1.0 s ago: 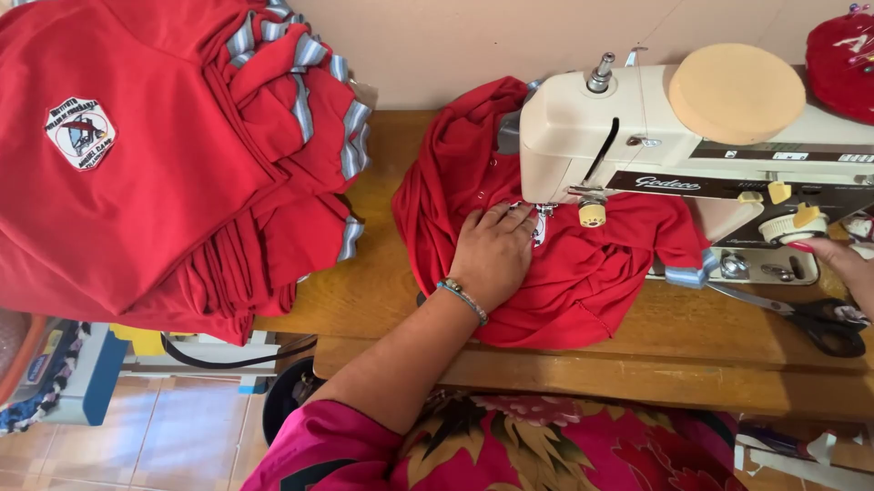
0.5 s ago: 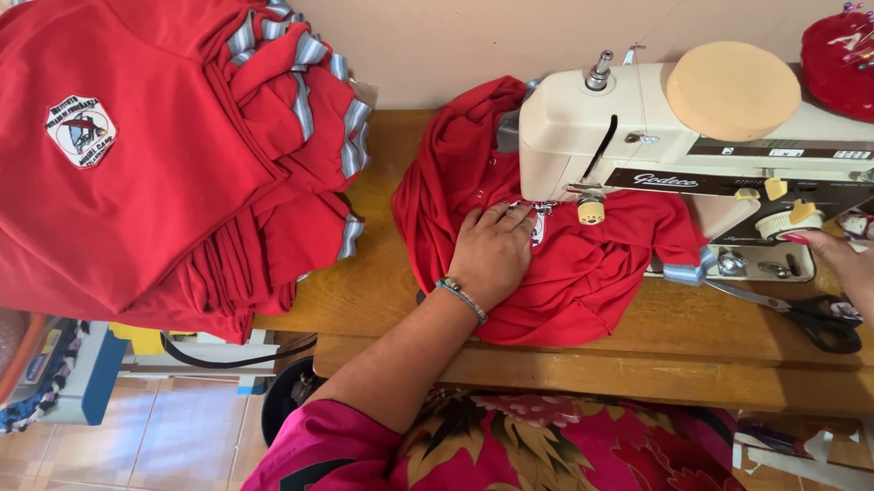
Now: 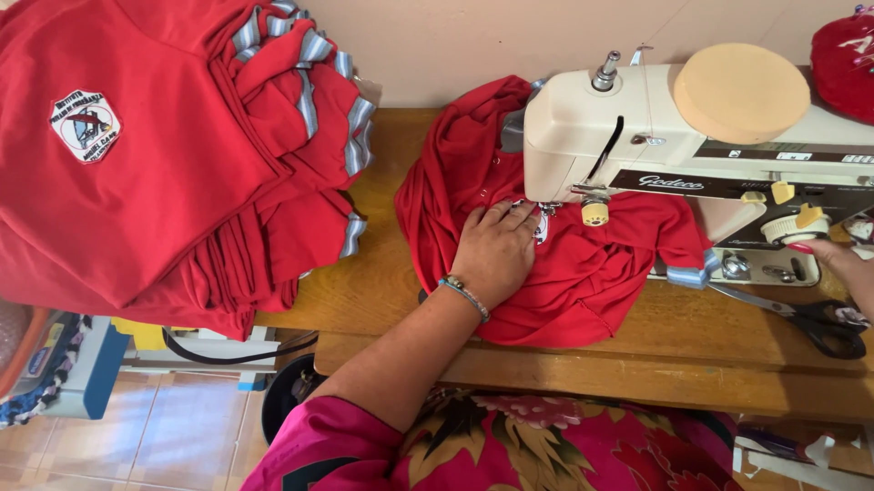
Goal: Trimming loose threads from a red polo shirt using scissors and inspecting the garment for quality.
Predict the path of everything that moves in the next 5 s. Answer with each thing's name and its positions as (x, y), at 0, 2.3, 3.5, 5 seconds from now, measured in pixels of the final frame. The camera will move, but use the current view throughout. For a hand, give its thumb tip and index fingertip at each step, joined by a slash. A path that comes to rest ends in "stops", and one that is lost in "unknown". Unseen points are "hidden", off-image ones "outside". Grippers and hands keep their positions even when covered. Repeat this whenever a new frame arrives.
red polo shirt with grey collar and badge: (546, 252) (560, 240) (559, 251) (532, 278)
left hand: (531, 238)/(537, 215) (532, 229)/(526, 197) (543, 243)/(543, 206) (532, 246)/(533, 221)

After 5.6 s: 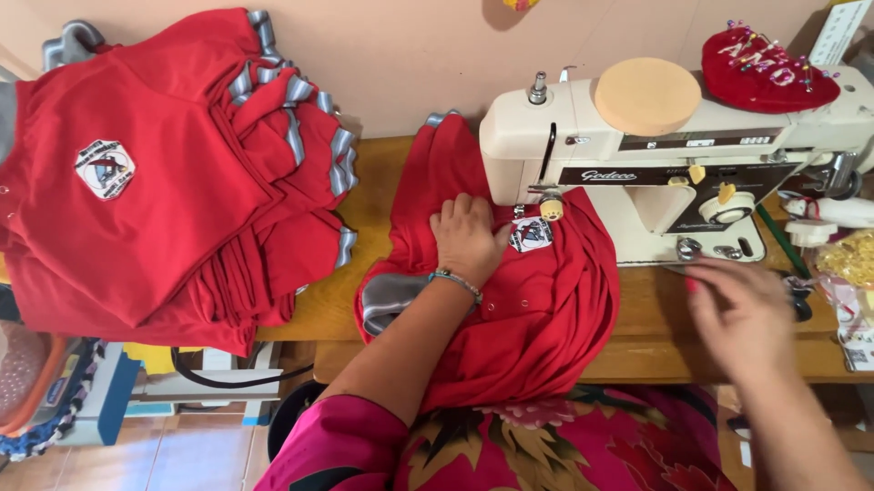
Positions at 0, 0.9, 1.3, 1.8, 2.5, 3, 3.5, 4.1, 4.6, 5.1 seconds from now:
red polo shirt with grey collar and badge: (505, 273) (499, 279) (499, 274) (494, 284) (479, 290) (482, 287) (477, 285) stops
black-handled scissors: (784, 293) (719, 316) (726, 320) (637, 308) (517, 285) (519, 283) (516, 272) (507, 252) (507, 257) (511, 259)
left hand: (509, 227)/(481, 215) (520, 232)/(493, 225) (500, 228)/(481, 228) (482, 256)/(468, 260) (473, 249)/(479, 234) (473, 237)/(473, 239) (470, 245)/(476, 229) (461, 256)/(473, 232) (461, 237)/(465, 236) (475, 234)/(473, 232)
right hand: (694, 289)/(689, 272) (768, 339)/(756, 285) (768, 343)/(762, 297) (676, 343)/(669, 312) (555, 316)/(560, 283) (554, 320)/(560, 285) (553, 304)/(560, 272) (552, 284)/(550, 250) (553, 288)/(547, 254) (552, 292)/(548, 258)

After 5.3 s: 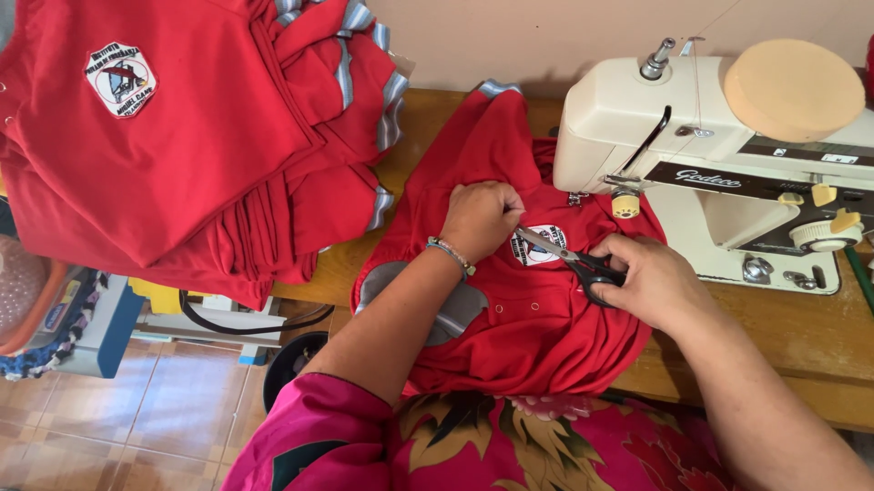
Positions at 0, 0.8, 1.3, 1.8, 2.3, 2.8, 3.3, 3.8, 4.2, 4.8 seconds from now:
black-handled scissors: (574, 259) (574, 263) (579, 266) (578, 269) (578, 271) (598, 296) (711, 298) (704, 280) (678, 286) (668, 289)
left hand: (518, 217)/(517, 214) (522, 221)/(521, 217) (527, 221)/(525, 217) (527, 221)/(526, 217) (527, 222)/(524, 217) (511, 199)/(509, 199) (285, 350)/(283, 351) (264, 379)/(271, 380) (382, 365)/(389, 354) (530, 197)/(550, 185)
right hand: (596, 296)/(597, 258) (594, 300)/(597, 264) (602, 303)/(605, 267) (603, 306)/(605, 270) (603, 307)/(603, 274) (626, 332)/(617, 292) (586, 375)/(597, 346) outside/(549, 464) (682, 319)/(696, 283) (678, 326)/(690, 291)

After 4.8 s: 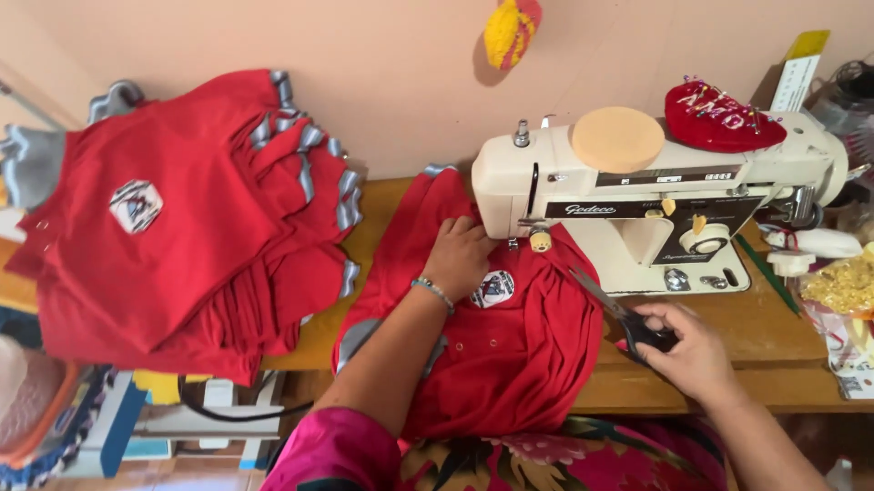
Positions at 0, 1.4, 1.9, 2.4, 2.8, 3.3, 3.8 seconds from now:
red polo shirt with grey collar and badge: (485, 316) (484, 319) (477, 319) (475, 316) (439, 320) (433, 320) (434, 328)
black-handled scissors: (620, 315) (628, 317) (627, 318) (570, 313) (489, 420) (473, 414) (513, 343)
left hand: (482, 254)/(498, 242) (507, 270)/(480, 264) (499, 256)/(489, 261) (484, 259)/(491, 252) (433, 282)/(402, 278) (424, 303)/(431, 305) (451, 293)/(400, 279)
right hand: (637, 348)/(638, 314) (642, 348)/(642, 314) (642, 350)/(641, 315) (594, 343)/(584, 298) (514, 411)/(486, 393) (503, 423)/(476, 386) (529, 374)/(523, 349)

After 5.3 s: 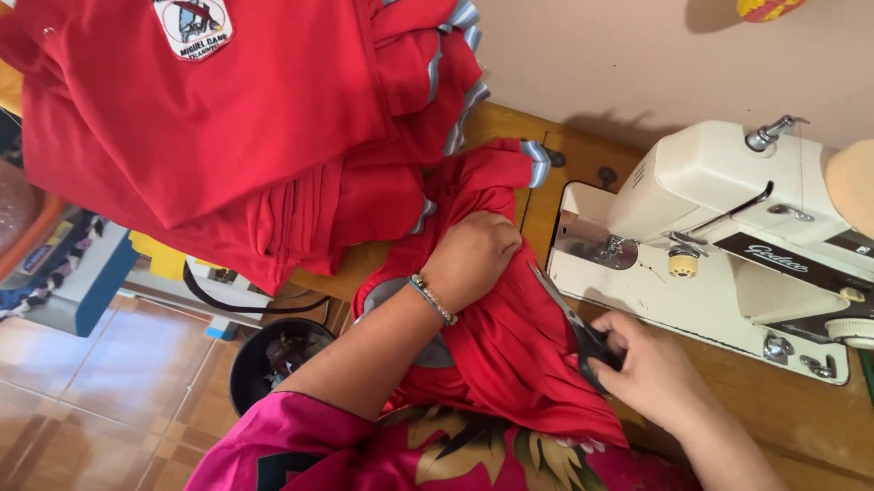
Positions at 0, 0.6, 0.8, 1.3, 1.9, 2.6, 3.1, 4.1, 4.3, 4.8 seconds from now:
black-handled scissors: (574, 322) (567, 310) (566, 310) (568, 308) (564, 304) (571, 313) stops
right hand: (591, 366)/(592, 339) (584, 353)/(584, 324) (583, 351)/(584, 323) (585, 349)/(586, 320) (578, 343)/(581, 314) (589, 358)/(592, 318) (585, 351)/(587, 315) stops

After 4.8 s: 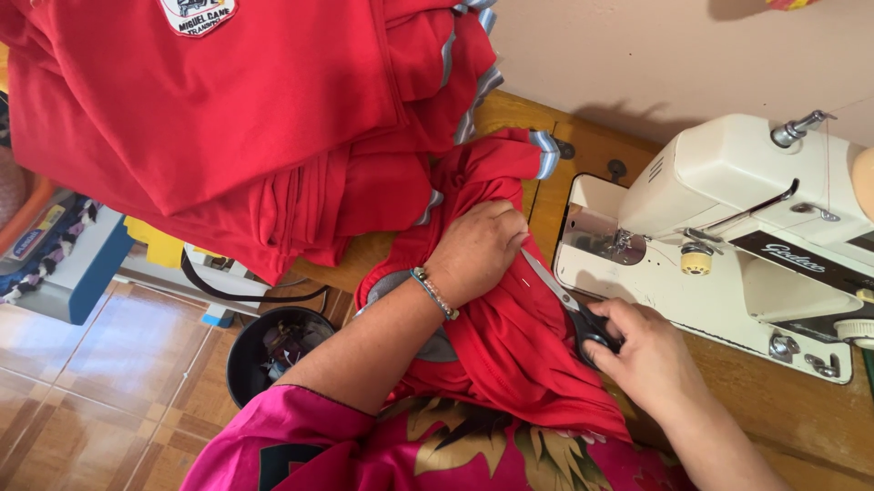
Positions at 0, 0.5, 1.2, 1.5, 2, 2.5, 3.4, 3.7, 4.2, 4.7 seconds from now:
red polo shirt with grey collar and badge: (494, 307) (488, 298) (475, 327) (521, 335) (560, 388) (539, 363) (557, 368) (559, 367) (557, 353) (560, 360)
black-handled scissors: (574, 307) (701, 335) (725, 332) stops
left hand: (525, 234)/(513, 241) (348, 321)/(347, 333) (370, 372)/(349, 368) (452, 404)/(433, 389) (361, 267)/(387, 254) (464, 349)/(436, 311) (471, 378)/(469, 377) (541, 386)/(529, 346) (591, 369)/(548, 337) (589, 391)/(539, 350)
right hand: (592, 348)/(593, 310) (714, 380)/(725, 348) (488, 341)/(500, 292) (623, 315)/(611, 299) (754, 442)/(756, 431) (656, 426)/(636, 405) (561, 419)/(557, 401) (612, 389)/(608, 360) (601, 382)/(608, 363) (591, 379)/(603, 373)

